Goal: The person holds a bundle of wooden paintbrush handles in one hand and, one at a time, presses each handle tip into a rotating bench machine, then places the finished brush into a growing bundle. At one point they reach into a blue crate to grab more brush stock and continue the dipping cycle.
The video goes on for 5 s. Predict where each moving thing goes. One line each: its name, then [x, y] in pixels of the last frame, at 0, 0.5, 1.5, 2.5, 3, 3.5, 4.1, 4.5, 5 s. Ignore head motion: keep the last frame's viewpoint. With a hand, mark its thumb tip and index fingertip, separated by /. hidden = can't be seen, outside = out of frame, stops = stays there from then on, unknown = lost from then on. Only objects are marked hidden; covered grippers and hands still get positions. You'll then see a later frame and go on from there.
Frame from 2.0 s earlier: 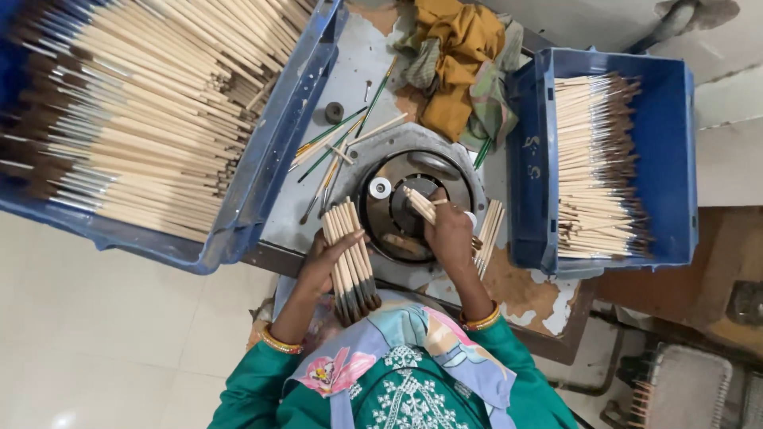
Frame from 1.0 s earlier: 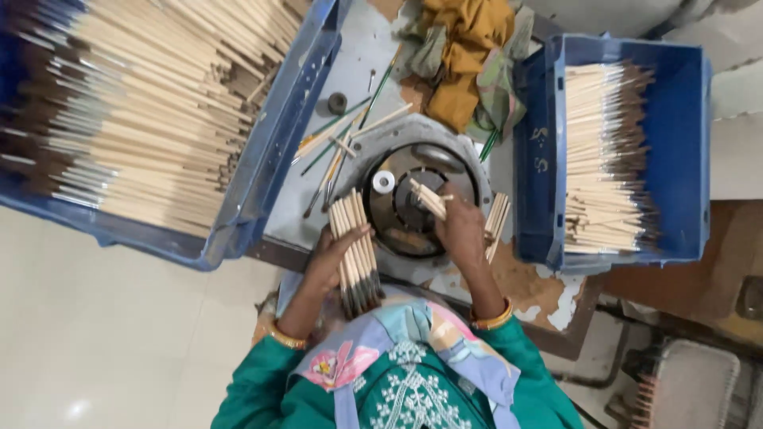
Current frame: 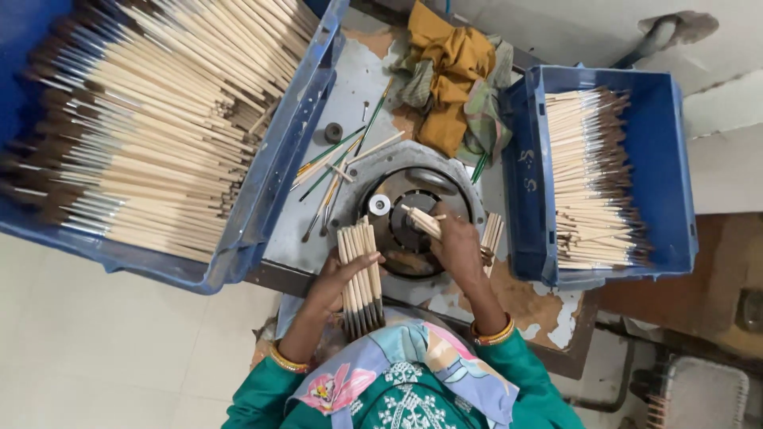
bundle of wooden paintbrushes: [360, 276] [355, 269] [350, 269] [368, 278] [344, 261] [346, 267] [349, 269] [377, 270] [340, 260]
small bundle of wooden paintbrushes: [439, 232] [435, 222] [436, 226] [435, 253] [514, 239] [598, 230] hidden hidden hidden
left hand: [374, 254]/[373, 243] [371, 260]/[366, 247] [364, 255]/[362, 248] [389, 279]/[384, 256] [364, 243]/[352, 229] [358, 251]/[354, 240] [363, 254]/[357, 243] [397, 275]/[397, 255] [350, 250]/[349, 244]
right hand: [436, 233]/[439, 210] [430, 223]/[436, 212] [429, 225]/[436, 209] [421, 236]/[417, 229] [493, 239]/[501, 220] [589, 246]/[600, 199] [593, 198]/[603, 169] [485, 240]/[491, 218] [483, 224]/[477, 223]

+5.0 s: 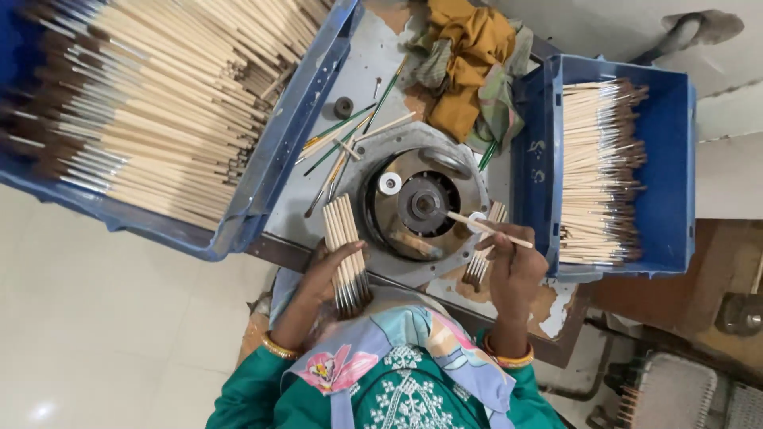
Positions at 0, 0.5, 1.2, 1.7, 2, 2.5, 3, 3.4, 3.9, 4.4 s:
bundle of wooden paintbrushes: [347, 255] [348, 257] [353, 249] [352, 254] [356, 264] [357, 257] [353, 259] [360, 250] [350, 253] [369, 256]
small bundle of wooden paintbrushes: [483, 228] [444, 208] [505, 223] [445, 213] [473, 214] [449, 215] [445, 215] [488, 235] [442, 215] [423, 252]
left hand: [358, 245]/[356, 240] [358, 243]/[357, 239] [372, 238]/[366, 231] [360, 238]/[360, 234] [375, 265]/[374, 249] [368, 237]/[369, 232] [366, 251]/[365, 241] [374, 247]/[377, 235] [362, 237]/[360, 228] [386, 269]/[385, 245]
right hand: [498, 228]/[492, 226] [438, 204]/[444, 206] [478, 219]/[466, 217] [439, 208]/[444, 203] [447, 209]/[446, 204] [450, 214]/[451, 197] [438, 211]/[437, 203] [449, 236]/[447, 228] [437, 212]/[443, 208] [410, 259]/[411, 251]

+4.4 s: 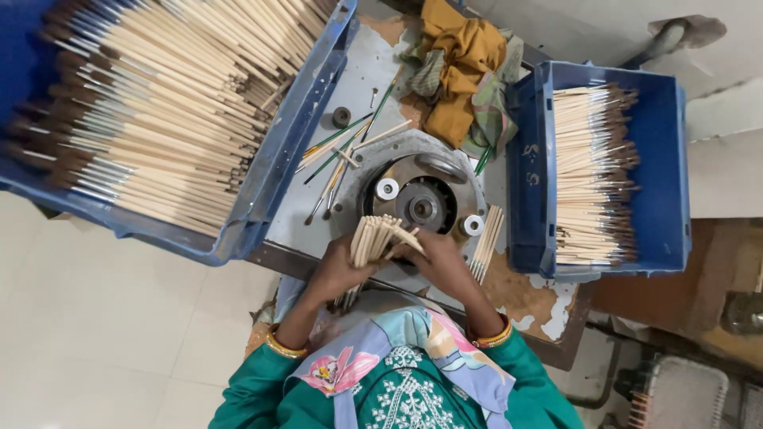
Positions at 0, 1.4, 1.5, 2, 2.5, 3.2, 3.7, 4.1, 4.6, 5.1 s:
bundle of wooden paintbrushes: [365, 253] [351, 257] [348, 254] [348, 258] [351, 252] [354, 258] [352, 252] [348, 254] [353, 249] [346, 248]
small bundle of wooden paintbrushes: [417, 247] [442, 214] [439, 214] [443, 214] [441, 213] [448, 224] [440, 214] [434, 215] [480, 226] [434, 213]
left hand: [382, 265]/[380, 241] [367, 245]/[364, 234] [362, 244]/[360, 236] [364, 252]/[366, 242] [364, 238]/[366, 231] [373, 257]/[370, 241] [367, 242]/[367, 234] [359, 241]/[360, 236] [373, 243]/[369, 238] [356, 233]/[353, 224]
right hand: [405, 255]/[406, 246] [444, 214]/[442, 200] [437, 218]/[436, 204] [432, 215]/[430, 201] [446, 215]/[445, 199] [420, 218]/[430, 206] [440, 211]/[441, 199] [429, 211]/[433, 200] [441, 226]/[443, 213] [430, 211]/[436, 201]

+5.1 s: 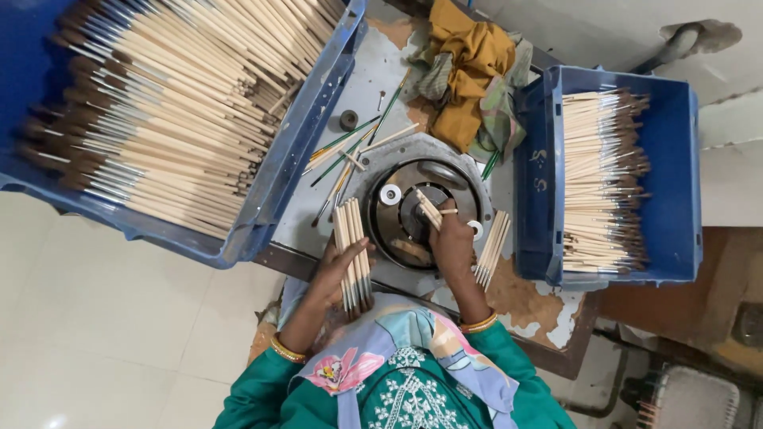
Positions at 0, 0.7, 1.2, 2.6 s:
small bundle of wooden paintbrushes: [440, 222] [479, 230] [442, 224] [454, 233]
left hand: [363, 242]/[360, 233] [379, 249]/[376, 242] [371, 249]/[369, 243] [379, 266]/[377, 251]
right hand: [436, 220]/[442, 210] [459, 234]/[463, 222] [437, 221]/[444, 207] [441, 224]/[447, 213]

